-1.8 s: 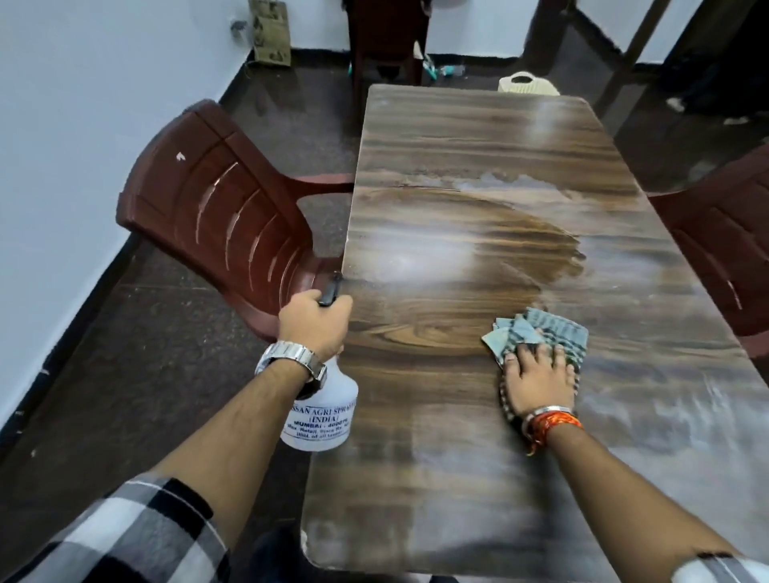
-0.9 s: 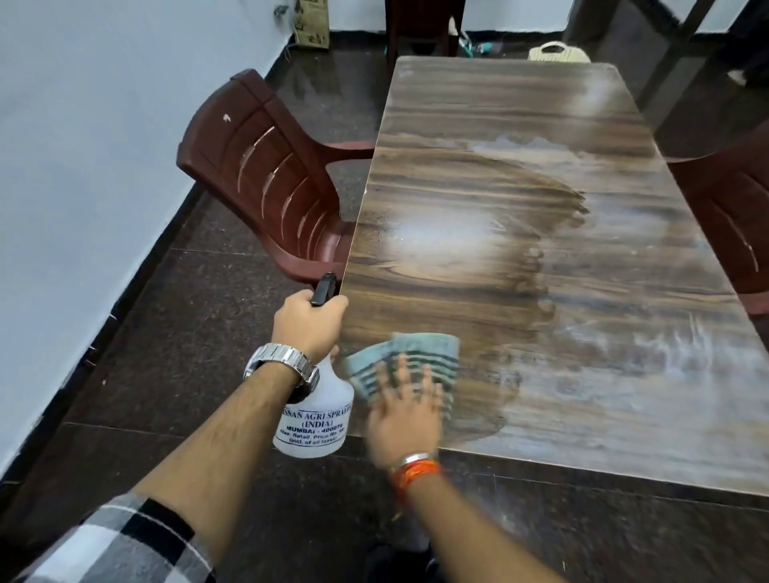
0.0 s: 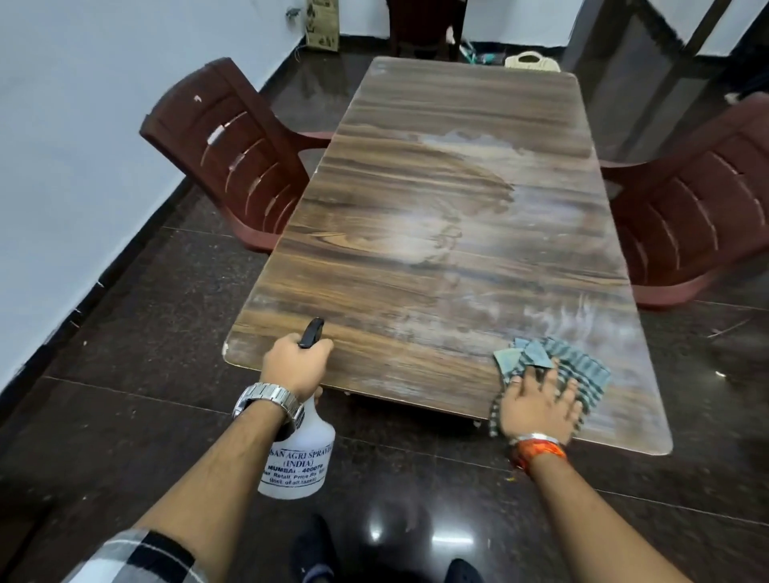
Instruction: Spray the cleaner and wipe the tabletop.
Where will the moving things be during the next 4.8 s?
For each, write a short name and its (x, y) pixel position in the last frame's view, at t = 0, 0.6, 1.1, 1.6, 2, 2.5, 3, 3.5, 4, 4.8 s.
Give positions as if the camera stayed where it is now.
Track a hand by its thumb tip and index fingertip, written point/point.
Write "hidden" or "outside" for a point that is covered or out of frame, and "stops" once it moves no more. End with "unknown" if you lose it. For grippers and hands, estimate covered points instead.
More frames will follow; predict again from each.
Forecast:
white spray bottle with black nozzle: (299, 442) (412, 459) (392, 403) (446, 394) (374, 366) (380, 351) (414, 324) (438, 265) (454, 237) (382, 189)
blue-green striped cloth: (553, 373) (550, 355) (438, 322) (522, 348) (542, 317) (505, 300) (501, 274) (591, 251) (517, 227) (407, 134)
left hand: (328, 346)/(325, 360) (444, 364)/(439, 379) (441, 323)/(428, 336) (494, 325)/(481, 331) (417, 290)/(411, 301) (418, 280)/(413, 289) (446, 262)/(442, 270) (461, 212)/(458, 219) (478, 187)/(468, 202) (397, 144)/(395, 153)
right hand: (517, 384)/(528, 369) (529, 376)/(543, 342) (405, 356)/(401, 336) (488, 369)/(497, 343) (508, 323)/(525, 300) (492, 320)/(499, 295) (472, 291)/(477, 273) (561, 263)/(572, 246) (491, 239)/(499, 220) (394, 144)/(391, 133)

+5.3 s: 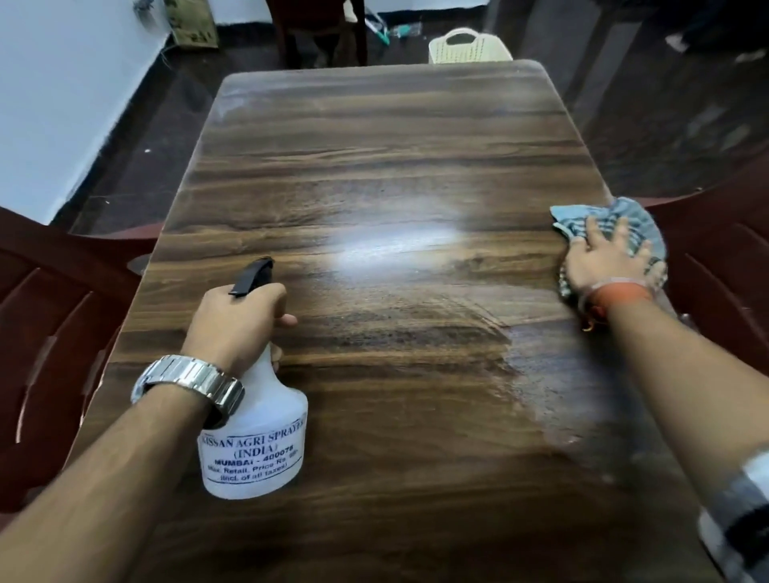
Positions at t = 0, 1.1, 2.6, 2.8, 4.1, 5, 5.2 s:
white spray bottle with black nozzle: (256, 418) outside hidden hidden hidden outside outside
blue-green striped cloth: (609, 234) (518, 377) outside outside outside outside outside
left hand: (281, 298)/(281, 300) (526, 431)/(495, 440) outside unknown
right hand: (576, 240)/(590, 222) (478, 431)/(463, 385) outside outside outside outside outside

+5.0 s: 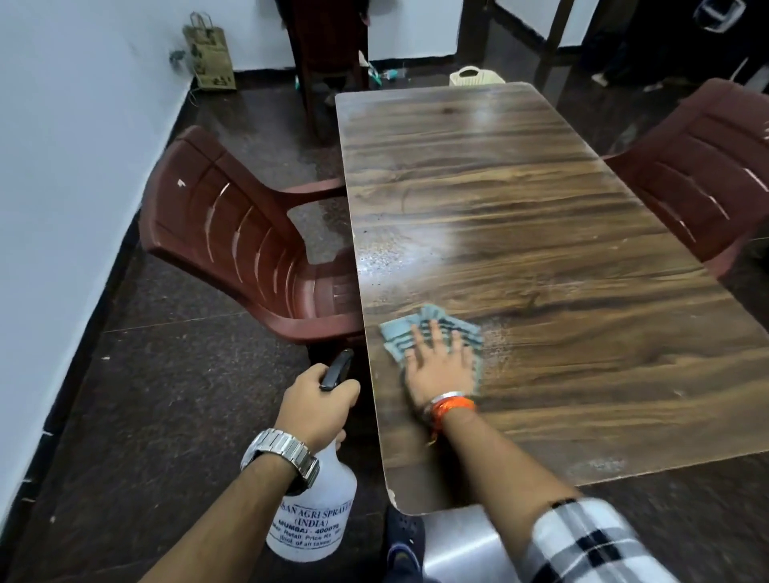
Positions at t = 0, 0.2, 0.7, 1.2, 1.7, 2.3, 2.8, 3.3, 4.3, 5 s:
white spray bottle with black nozzle: (317, 495) (313, 455) (317, 370) (246, 237) (203, 156) (236, 95) (275, 66) (340, 48) (411, 57) (440, 50)
blue-green striped cloth: (434, 338) (560, 328) (418, 315) (381, 252) (382, 221) (369, 171) (365, 142) (395, 94) (459, 86) (523, 83)
left hand: (349, 392)/(340, 397) (345, 362)/(337, 366) (351, 291)/(343, 293) (294, 182)/(286, 186) (247, 115)/(235, 111) (267, 66)/(262, 64) (309, 47)/(302, 43) (373, 30)/(369, 31) (443, 49)/(439, 45) (471, 38)/(466, 45)
right hand: (410, 351)/(417, 322) (529, 332)/(543, 316) (390, 339)/(393, 316) (352, 257)/(369, 247) (363, 217)/(387, 215) (358, 164)/(380, 169) (361, 135)/(379, 140) (382, 92)/(399, 92) (443, 87)/(463, 82) (516, 80)/(533, 81)

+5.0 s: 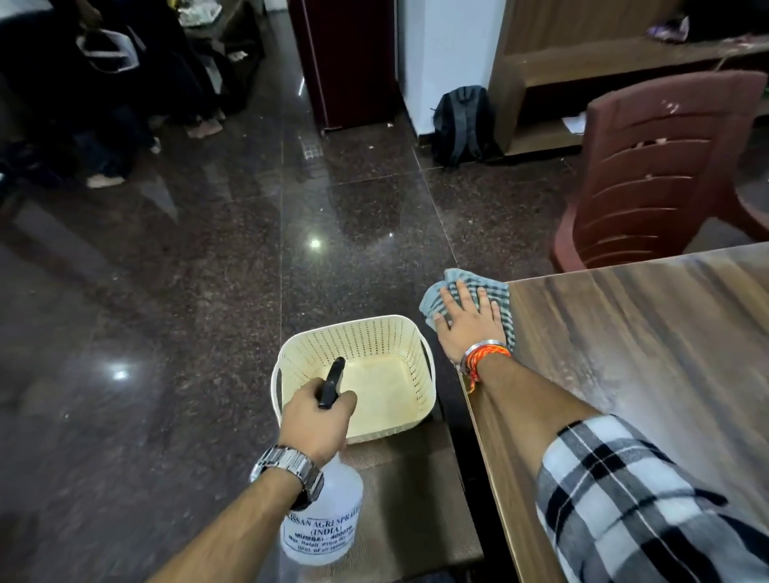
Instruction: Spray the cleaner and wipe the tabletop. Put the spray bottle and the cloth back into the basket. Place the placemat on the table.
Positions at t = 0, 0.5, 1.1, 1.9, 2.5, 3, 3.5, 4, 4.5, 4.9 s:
white spray bottle with black nozzle: (324, 505) (340, 477) (333, 425) (335, 402) (326, 400) stops
blue-green striped cloth: (470, 304) (580, 369) (414, 368) (374, 373) (384, 380) stops
brown woven placemat: (396, 499) (396, 499) (396, 499) (396, 499) (382, 499) (383, 497) (414, 535) outside outside outside
left hand: (351, 399)/(335, 412) (359, 385)/(352, 394) (347, 392)/(331, 359) (346, 387)/(323, 367) (322, 521)/(305, 508) (315, 574)/(314, 565) outside unknown
right hand: (439, 313)/(446, 285) (553, 374)/(569, 350) (423, 372)/(409, 350) (379, 383)/(368, 370) (428, 529)/(439, 503) (437, 539)/(457, 520) outside unknown

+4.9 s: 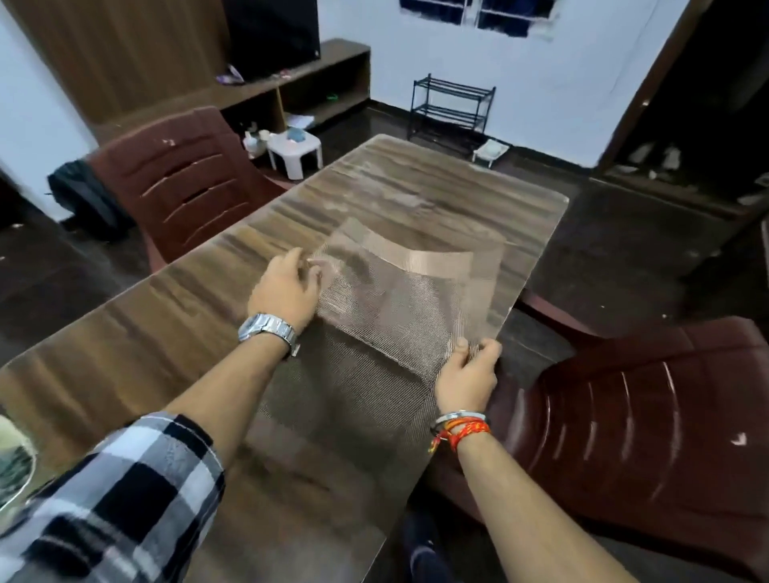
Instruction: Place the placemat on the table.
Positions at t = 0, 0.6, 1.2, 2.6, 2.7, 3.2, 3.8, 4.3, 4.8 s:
brown woven placemat: (373, 355) (398, 339) (411, 334) (430, 323) (422, 331) stops
brown woven placemat: (71, 577) (71, 577) (71, 577) (71, 577) (71, 577) (71, 577) (120, 547) outside (148, 413)
left hand: (318, 268)/(303, 252) (427, 317)/(408, 296) (441, 308)/(420, 288) (382, 312)/(359, 292) (328, 334)/(305, 312) outside outside outside outside
right hand: (467, 342)/(477, 344) (424, 341)/(439, 318) (438, 331)/(450, 308) (393, 345)/(400, 310) (344, 366)/(342, 328) outside/(36, 552) (127, 563)/(141, 531) outside/(29, 582) (160, 361)/(173, 357)

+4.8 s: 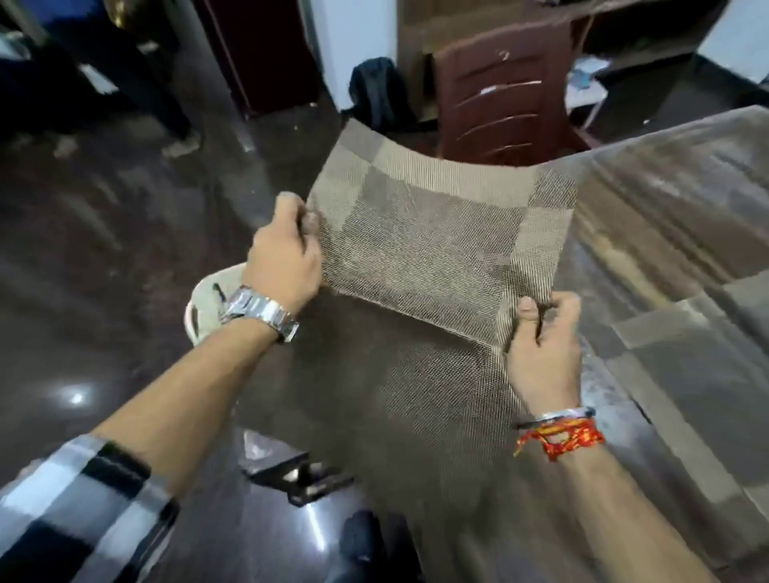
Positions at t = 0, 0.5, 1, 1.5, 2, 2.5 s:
brown woven placemat: (415, 315) (479, 291) (538, 237) (567, 226) stops
left hand: (309, 211)/(303, 212) (506, 275)/(495, 249) (568, 212)/(562, 193) (598, 199)/(591, 181) stops
right hand: (533, 297)/(539, 298) (496, 310)/(518, 288) (547, 234)/(571, 218) (576, 220)/(600, 207) stops

